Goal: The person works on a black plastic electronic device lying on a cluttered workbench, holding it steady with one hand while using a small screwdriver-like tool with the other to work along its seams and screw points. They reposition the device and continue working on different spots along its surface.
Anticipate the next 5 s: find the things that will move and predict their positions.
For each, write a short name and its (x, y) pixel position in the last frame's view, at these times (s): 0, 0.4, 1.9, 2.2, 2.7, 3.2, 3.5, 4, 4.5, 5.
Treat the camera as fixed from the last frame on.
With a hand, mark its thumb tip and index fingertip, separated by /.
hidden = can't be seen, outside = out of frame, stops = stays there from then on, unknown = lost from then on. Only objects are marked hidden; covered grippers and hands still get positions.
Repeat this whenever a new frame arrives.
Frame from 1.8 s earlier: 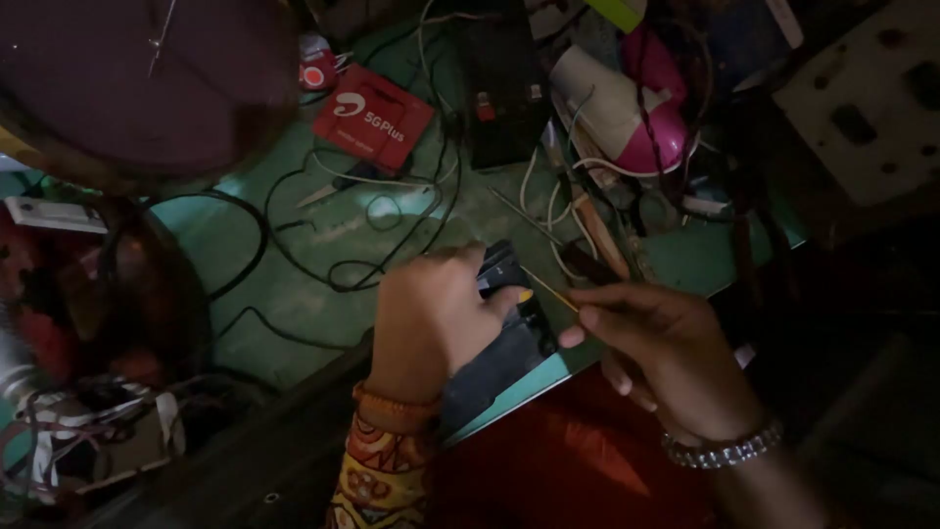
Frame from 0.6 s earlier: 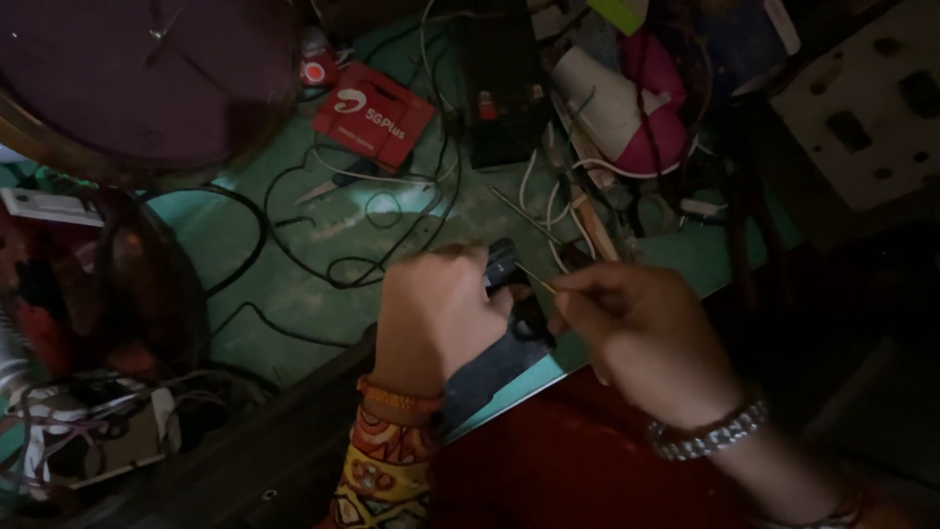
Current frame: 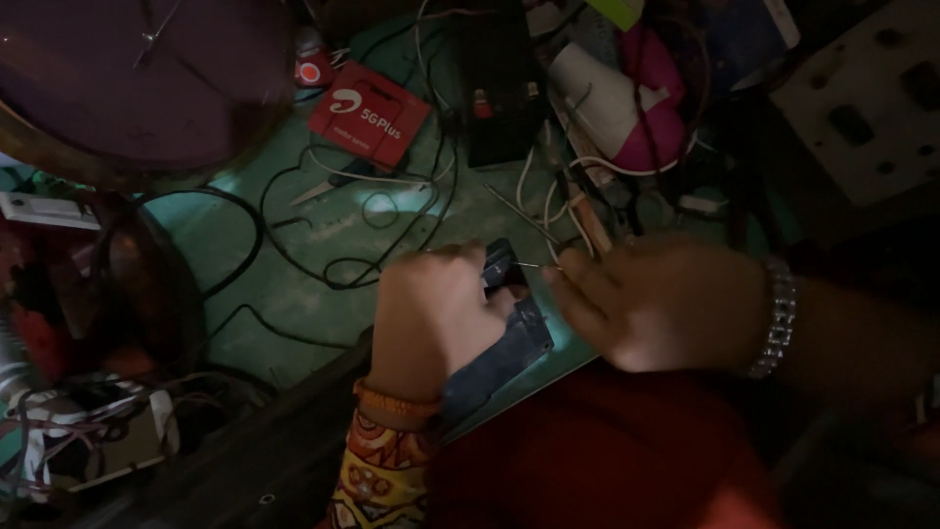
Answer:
small yellow-handled screwdriver: (543, 266) (569, 293) (544, 257) (578, 247) (563, 299) (551, 288) (545, 276) (541, 258) (573, 282) (559, 280)
left hand: (514, 291)/(471, 283) (517, 291)/(477, 270) (519, 288)/(476, 277) (520, 286)/(480, 263) (511, 287)/(471, 267) (509, 285)/(472, 270) (513, 283)/(476, 280) (516, 286)/(481, 275) (516, 282)/(473, 265) (510, 280)/(472, 269)
right hand: (582, 303)/(556, 271) (587, 308)/(572, 287) (589, 302)/(555, 259) (601, 261)/(588, 237) (587, 311)/(569, 290) (567, 296)/(554, 296) (562, 299)/(557, 278) (585, 294)/(572, 273) (601, 284)/(573, 275) (585, 275)/(551, 279)

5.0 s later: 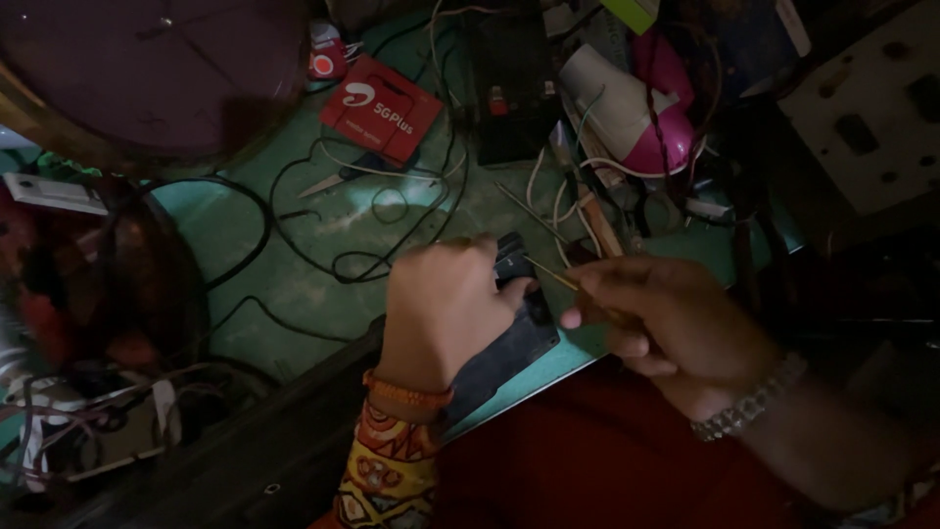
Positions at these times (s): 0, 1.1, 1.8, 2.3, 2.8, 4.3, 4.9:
left hand: (523, 284)/(485, 273) (533, 287)/(492, 274) (531, 287)/(491, 273) (530, 280)/(503, 256) (533, 282)/(494, 275) (523, 284)/(493, 249) (523, 286)/(491, 268)
right hand: (599, 282)/(564, 285) (603, 310)/(588, 272) (618, 288)/(582, 287) (616, 284)/(579, 284) (596, 292)/(580, 276) (611, 292)/(569, 290) (607, 288)/(574, 284)

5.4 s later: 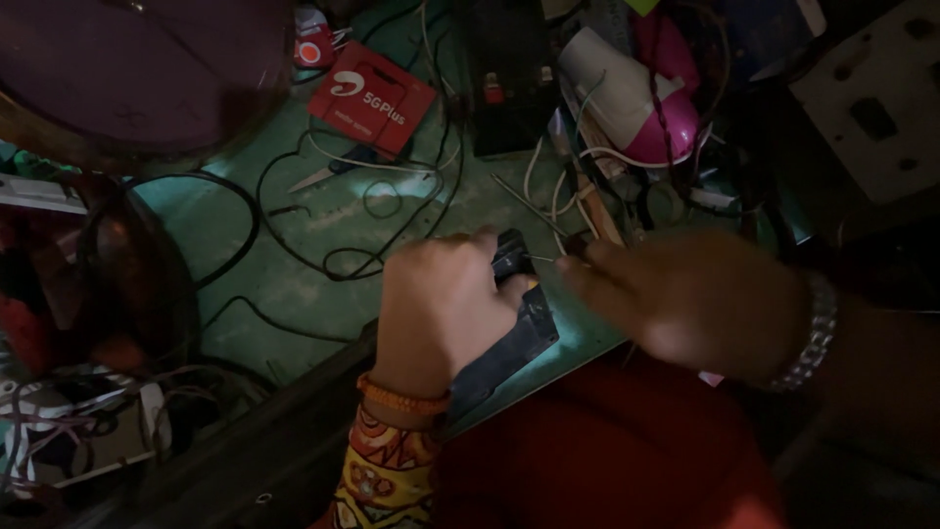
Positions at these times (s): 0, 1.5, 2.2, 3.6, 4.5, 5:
small yellow-handled screwdriver: (552, 262) (565, 282) (560, 256) (546, 266) (559, 290) (561, 285)
left hand: (524, 282)/(487, 250) (518, 278)/(483, 257) (525, 278)/(497, 267) (514, 285)/(483, 264) (515, 281)/(494, 256) (508, 283)/(480, 260)
right hand: (604, 302)/(573, 261) (603, 271)/(566, 279) (651, 342)/(568, 267) (601, 310)/(559, 274) (579, 312)/(558, 285) (570, 298)/(562, 277)

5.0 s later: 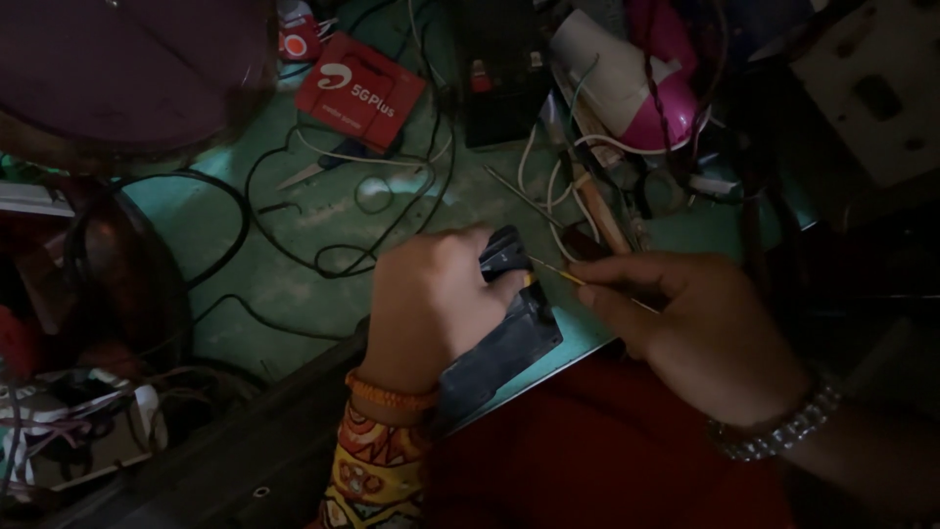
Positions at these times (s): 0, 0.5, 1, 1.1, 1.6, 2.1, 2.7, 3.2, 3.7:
black plastic keyboard: (308, 445) (314, 449) (312, 447) (311, 447) (312, 433) (284, 472) (306, 414) (426, 360) (454, 350)
small yellow-handled screwdriver: (576, 281) (565, 271) (544, 263) (545, 261) (612, 169) (608, 277) (590, 258) hidden hidden
left hand: (521, 278)/(493, 255) (526, 279)/(491, 246) (507, 279)/(489, 258) (516, 277)/(488, 258) (531, 269)/(493, 255) (487, 288)/(447, 216) outside outside outside
right hand: (584, 294)/(577, 272) (579, 295)/(574, 264) (576, 305)/(566, 271) (588, 308)/(571, 269) (644, 254)/(630, 178) (580, 285)/(583, 276) (566, 273)/(564, 275) (638, 219)/(650, 199) (680, 284)/(679, 251)

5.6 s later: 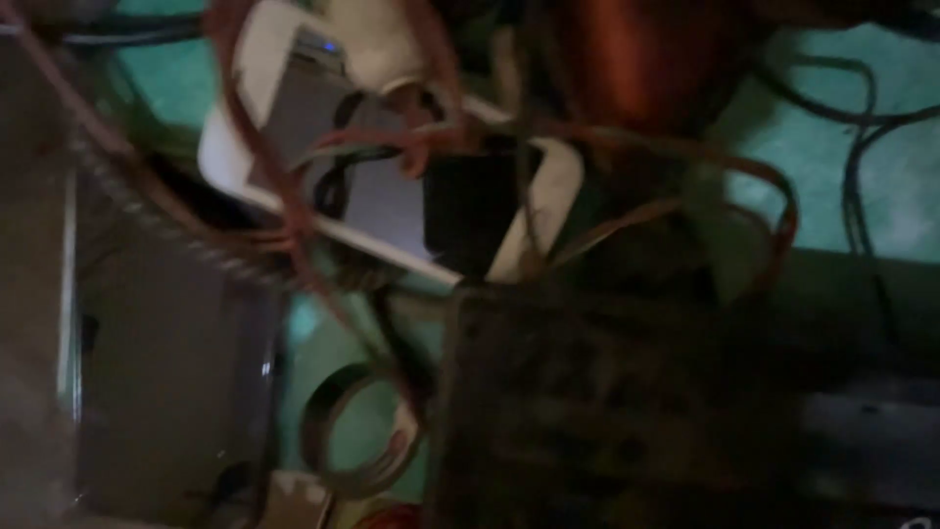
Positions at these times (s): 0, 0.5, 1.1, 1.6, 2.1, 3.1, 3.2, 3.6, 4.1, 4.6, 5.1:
black plastic keyboard: hidden (801, 407) (801, 407) (874, 381) (938, 389) (874, 342) (902, 362) (912, 362) (909, 359) (906, 343) (923, 340)
small yellow-handled screwdriver: hidden hidden (863, 514) outside outside outside outside (810, 504) (839, 483) outside outside

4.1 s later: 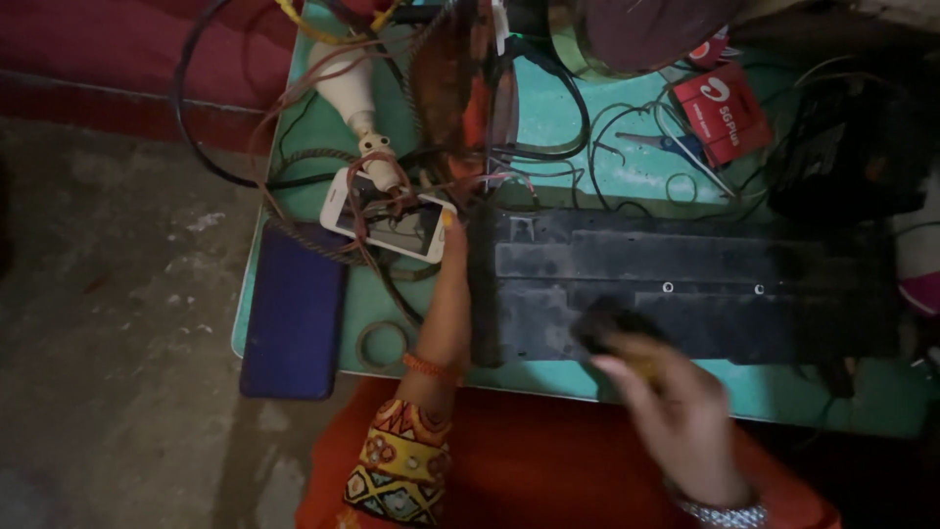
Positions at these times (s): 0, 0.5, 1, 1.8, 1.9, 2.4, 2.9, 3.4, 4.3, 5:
black plastic keyboard: (679, 289) (681, 282) (691, 280) (691, 277) (691, 276) (695, 275) (658, 264) (679, 271) (695, 271) (667, 267)
small yellow-handled screwdriver: (624, 353) (627, 384) (633, 379) (631, 371) (631, 368) (617, 345) (581, 327) (645, 316) (624, 303) (611, 286)
left hand: (447, 219)/(493, 211) (467, 221)/(510, 225) (467, 218)/(485, 203) (466, 215)/(486, 206) (469, 219)/(497, 211) (472, 223)/(498, 217) (468, 224)/(506, 213) (462, 224)/(499, 218) (477, 223)/(500, 214) (502, 235)/(520, 239)
right hand: (621, 371)/(621, 345) (642, 413)/(645, 378) (645, 409)/(643, 374) (651, 403)/(649, 372) (646, 388)/(648, 366) (640, 368)/(628, 347) (634, 331)/(604, 326) (689, 333)/(675, 304) (646, 311)/(641, 309) (627, 288)/(631, 286)

